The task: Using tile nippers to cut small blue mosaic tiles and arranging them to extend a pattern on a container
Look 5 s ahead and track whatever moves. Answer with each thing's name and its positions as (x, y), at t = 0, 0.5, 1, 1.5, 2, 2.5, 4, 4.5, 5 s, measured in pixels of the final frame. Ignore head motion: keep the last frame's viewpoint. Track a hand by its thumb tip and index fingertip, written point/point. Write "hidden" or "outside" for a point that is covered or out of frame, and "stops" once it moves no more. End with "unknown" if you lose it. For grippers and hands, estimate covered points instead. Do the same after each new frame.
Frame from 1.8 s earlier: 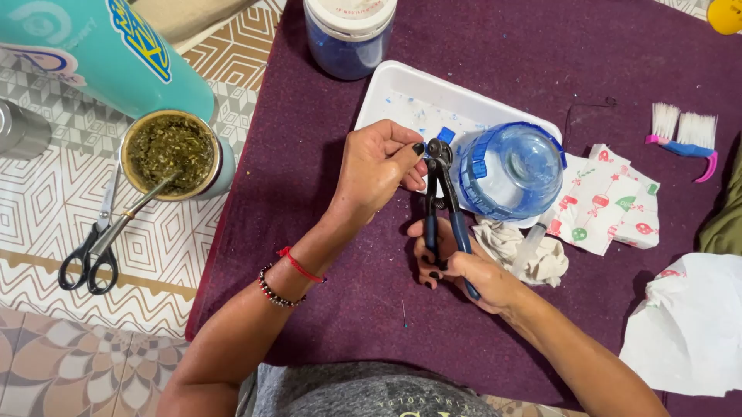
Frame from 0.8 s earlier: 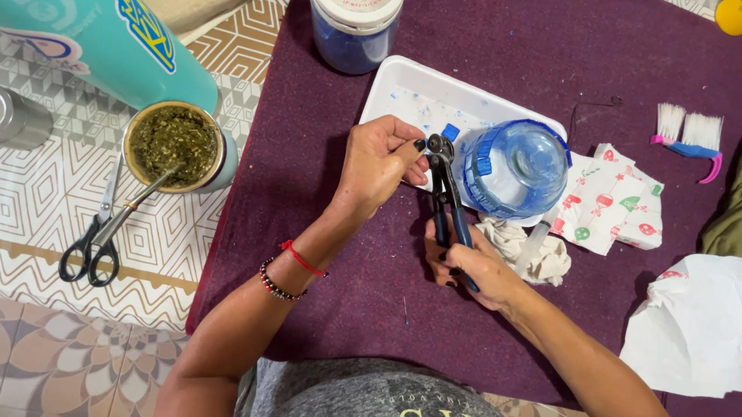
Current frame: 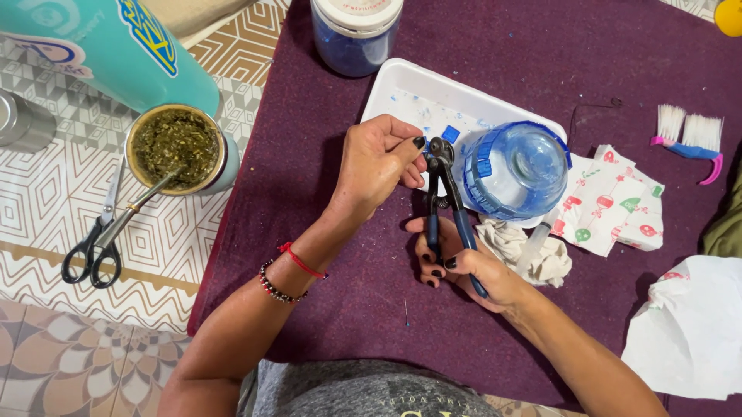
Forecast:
right hand: (447, 271)/(409, 228) (444, 266)/(413, 230) (443, 266)/(418, 234) (441, 265)/(421, 237) (447, 258)/(425, 232) (446, 267)/(412, 231) stops

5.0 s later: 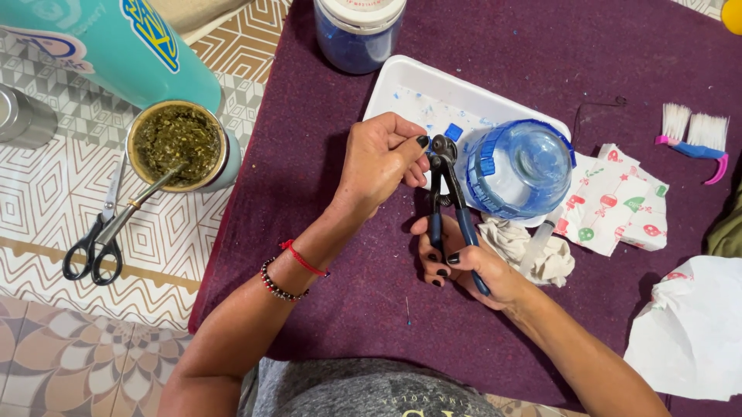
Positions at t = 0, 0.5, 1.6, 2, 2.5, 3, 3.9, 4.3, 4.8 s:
tile nippers with dark blue handles: (446, 195) (445, 195) (445, 195) (462, 190) (453, 196) (448, 198) stops
right hand: (448, 265)/(412, 228) (444, 260)/(414, 229) (444, 257)/(415, 231) (458, 244)/(426, 219) (453, 255)/(418, 229) (447, 261)/(414, 232) (449, 261)/(414, 229) (444, 262)/(414, 232) (441, 255)/(418, 234)

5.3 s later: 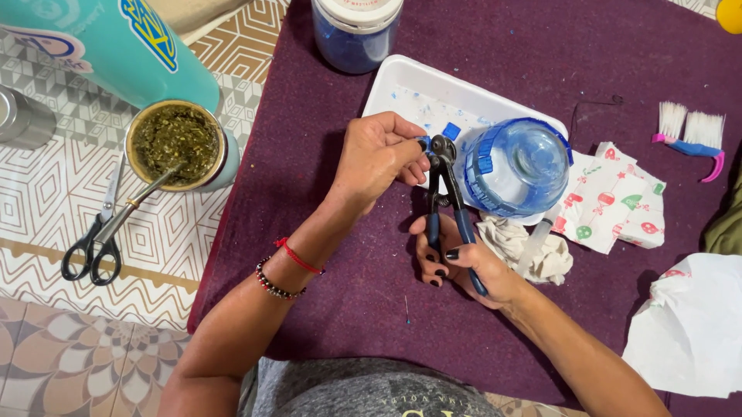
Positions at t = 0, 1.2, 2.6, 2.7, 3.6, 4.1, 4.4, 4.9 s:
left hand: (416, 151)/(426, 137) (418, 152)/(428, 138) (425, 145)/(425, 134) (425, 146)/(427, 136) (418, 157)/(428, 142) (418, 158)/(431, 143) (419, 157)/(431, 142) (422, 145)/(425, 109)

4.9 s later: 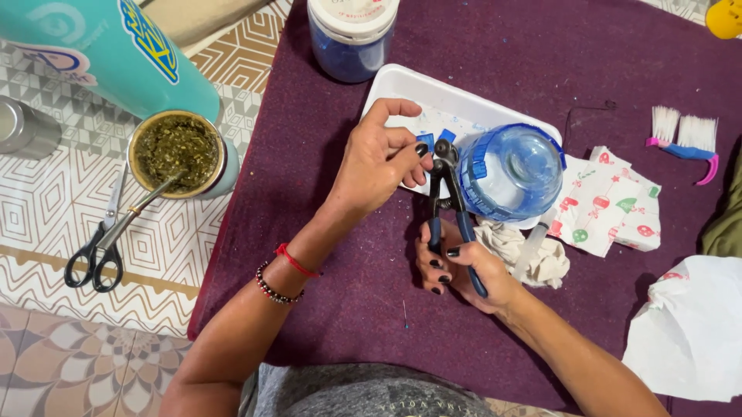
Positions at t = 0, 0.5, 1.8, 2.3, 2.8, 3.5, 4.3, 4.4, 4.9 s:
tile nippers with dark blue handles: (446, 200) (447, 202) (436, 206) (402, 234) (392, 248) stops
small blue mosaic tile: (425, 142) (434, 143) (409, 115) (439, 156) (457, 173) (495, 187) (483, 186) stops
left hand: (418, 150)/(420, 115) (426, 150)/(422, 122) (399, 115)/(409, 106) (435, 155)/(446, 146) (455, 171)/(463, 168) (467, 169)/(479, 122) (465, 183)/(478, 136) stops
right hand: (446, 255)/(417, 236) (449, 257)/(419, 237) (435, 258)/(414, 247) (408, 273)/(409, 231) (424, 263)/(426, 247) (500, 193)/(501, 187) (498, 194)/(501, 198) (498, 193)/(506, 206) (490, 191)/(501, 207)

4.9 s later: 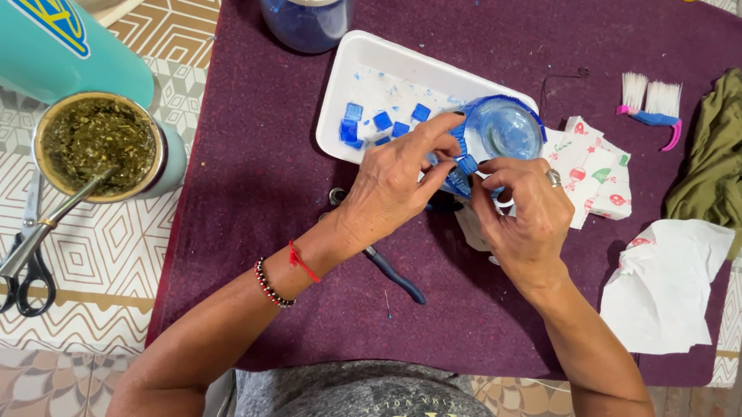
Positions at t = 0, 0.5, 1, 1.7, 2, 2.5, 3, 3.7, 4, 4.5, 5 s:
tile nippers with dark blue handles: (370, 247) (370, 247) (376, 249) (381, 226) (409, 214) (428, 178) (421, 182) stops
small blue mosaic tile: (466, 164) (467, 164) (436, 136) (392, 96) (352, 84) (391, 127) stops
left hand: (448, 161)/(459, 116) (447, 159)/(462, 120) (462, 161)/(474, 159) (383, 107)/(382, 52) (351, 90)/(350, 78) (389, 130)/(390, 116) (396, 136)/(399, 120) (393, 136)/(397, 123) (394, 134)/(396, 121) stops
right hand: (475, 170)/(487, 188) (488, 176)/(494, 183) (413, 286)/(432, 221) (409, 281)/(425, 203) (425, 271)/(436, 241) (431, 248)/(403, 220) (423, 251)/(398, 225) (420, 241)/(403, 228) (425, 249)/(398, 227) (428, 250)/(396, 228) (426, 243)/(404, 229)

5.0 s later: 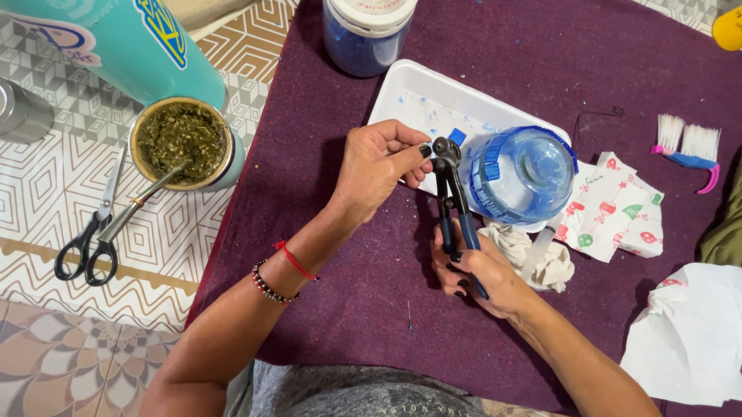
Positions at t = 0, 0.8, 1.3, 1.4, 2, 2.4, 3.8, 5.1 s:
right hand: (451, 259)/(431, 244) (451, 267)/(423, 244) stops

